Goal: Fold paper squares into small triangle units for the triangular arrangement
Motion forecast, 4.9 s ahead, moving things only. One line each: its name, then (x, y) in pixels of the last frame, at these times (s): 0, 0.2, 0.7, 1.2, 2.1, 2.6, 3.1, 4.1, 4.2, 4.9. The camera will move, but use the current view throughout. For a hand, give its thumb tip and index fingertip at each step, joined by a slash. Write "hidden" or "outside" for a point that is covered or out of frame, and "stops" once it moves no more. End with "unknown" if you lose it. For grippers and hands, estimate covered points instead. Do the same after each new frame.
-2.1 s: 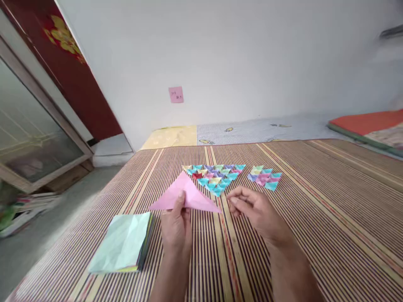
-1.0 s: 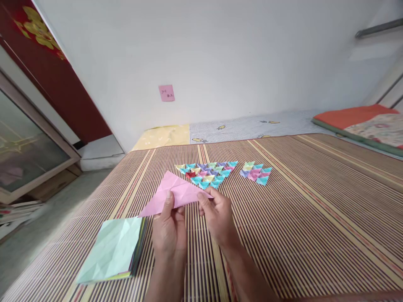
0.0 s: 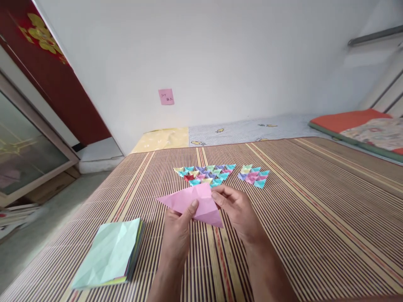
pink paper square: (195, 204) (197, 205) (194, 205) (193, 205) (200, 200) (192, 194) (194, 194) (195, 207) stops
left hand: (198, 199)/(198, 192) (198, 199)/(196, 189) (193, 196)/(192, 188) (187, 194)/(187, 185) (194, 196)/(192, 184) (180, 197)/(182, 184) (182, 193)/(189, 191) (198, 197)/(192, 186) (198, 198)/(191, 186) (199, 198)/(196, 191)
right hand: (210, 193)/(207, 197) (213, 194)/(211, 197) (213, 195)/(206, 196) (206, 206)/(203, 204) (206, 197)/(207, 194) (219, 192)/(214, 188) (212, 194)/(212, 200) (209, 193)/(209, 203) (209, 194)/(210, 204) (210, 195)/(211, 207)

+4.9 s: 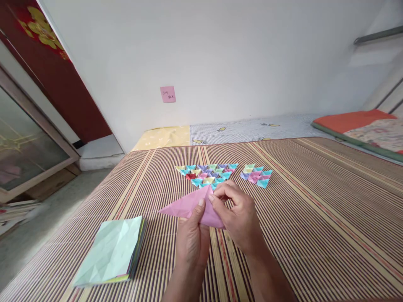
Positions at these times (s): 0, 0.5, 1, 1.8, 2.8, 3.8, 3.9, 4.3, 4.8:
pink paper square: (198, 207) (198, 207) (199, 209) (204, 204) (180, 194) (180, 193) (183, 194) (192, 196) (207, 206)
left hand: (203, 197)/(200, 189) (203, 197)/(200, 189) (207, 198)/(203, 192) (165, 194)/(173, 190) (178, 192)/(172, 191) (177, 190)/(174, 195) (182, 191)/(179, 195) (187, 192)/(184, 198) (199, 195)/(204, 198)
right hand: (214, 194)/(216, 206) (215, 195)/(217, 207) (216, 192)/(213, 200) (220, 189)/(220, 195) (211, 203)/(216, 205) (221, 184)/(217, 192) (214, 189)/(211, 190) (215, 188)/(207, 189) (210, 191)/(215, 182)

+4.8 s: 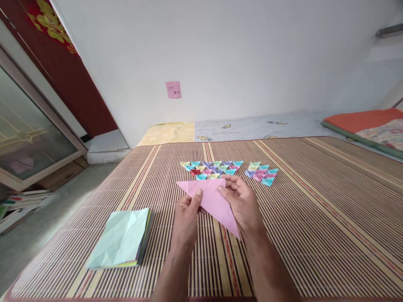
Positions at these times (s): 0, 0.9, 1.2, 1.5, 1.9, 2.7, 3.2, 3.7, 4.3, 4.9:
pink paper square: (213, 200) (196, 184) (196, 187) (199, 191) (195, 220) hidden hidden hidden hidden hidden
left hand: (205, 189)/(209, 192) (200, 188)/(200, 191) (205, 189)/(202, 191) (208, 192)/(203, 194) (210, 217)/(203, 207) unknown
right hand: (216, 186)/(221, 177) (209, 191)/(212, 197) (208, 192)/(213, 200) (212, 189)/(216, 192) (212, 213)/(225, 208) unknown

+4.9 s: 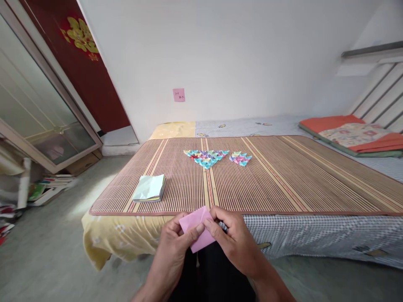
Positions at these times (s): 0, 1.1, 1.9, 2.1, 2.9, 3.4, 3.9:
pink paper square: (198, 229) (202, 218) (194, 208) (196, 209) (207, 218) (206, 217) (203, 216)
left hand: (206, 228)/(197, 229) (206, 216)/(203, 225) (197, 202)/(193, 214) (199, 205)/(195, 217) (214, 224)/(212, 221) (215, 223)/(211, 218) (209, 217)/(207, 218)
right hand: (204, 220)/(214, 235) (211, 206)/(212, 218) (203, 225)/(203, 235) (200, 226)/(204, 240) (212, 209)/(212, 220) (210, 210)/(210, 220) (217, 220)/(210, 207)

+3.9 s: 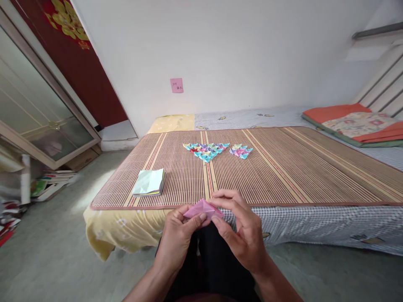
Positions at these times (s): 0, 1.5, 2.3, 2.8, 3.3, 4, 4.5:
pink paper square: (202, 211) (197, 202) (198, 207) (200, 209) (199, 207) stops
left hand: (209, 212)/(207, 213) (198, 207)/(198, 194) (206, 212)/(205, 203) (208, 214)/(209, 210) (211, 214)/(208, 208) (209, 209)/(209, 203) (195, 209)/(194, 213)
right hand: (216, 215)/(209, 202) (210, 213)/(201, 215) (210, 204)/(204, 206) (207, 211)/(209, 214) (207, 210)/(202, 211) (214, 213)/(204, 217) (215, 213)/(204, 217)

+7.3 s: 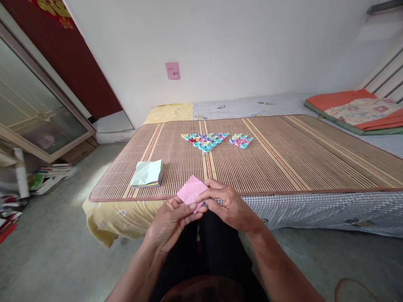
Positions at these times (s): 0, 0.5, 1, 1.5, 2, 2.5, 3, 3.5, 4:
left hand: (200, 204)/(196, 199) (202, 205)/(196, 201) (202, 202)/(192, 184) (202, 204)/(196, 194) (203, 204)/(195, 185) (204, 206)/(194, 183) (201, 205)/(193, 195) stops
right hand: (206, 199)/(192, 206) (208, 200)/(195, 197) (195, 194)/(193, 201) (198, 191)/(207, 206) (192, 197)/(197, 200) (187, 202)/(187, 195) (185, 200)/(188, 198) (198, 186)/(204, 202) (192, 195)/(192, 198)

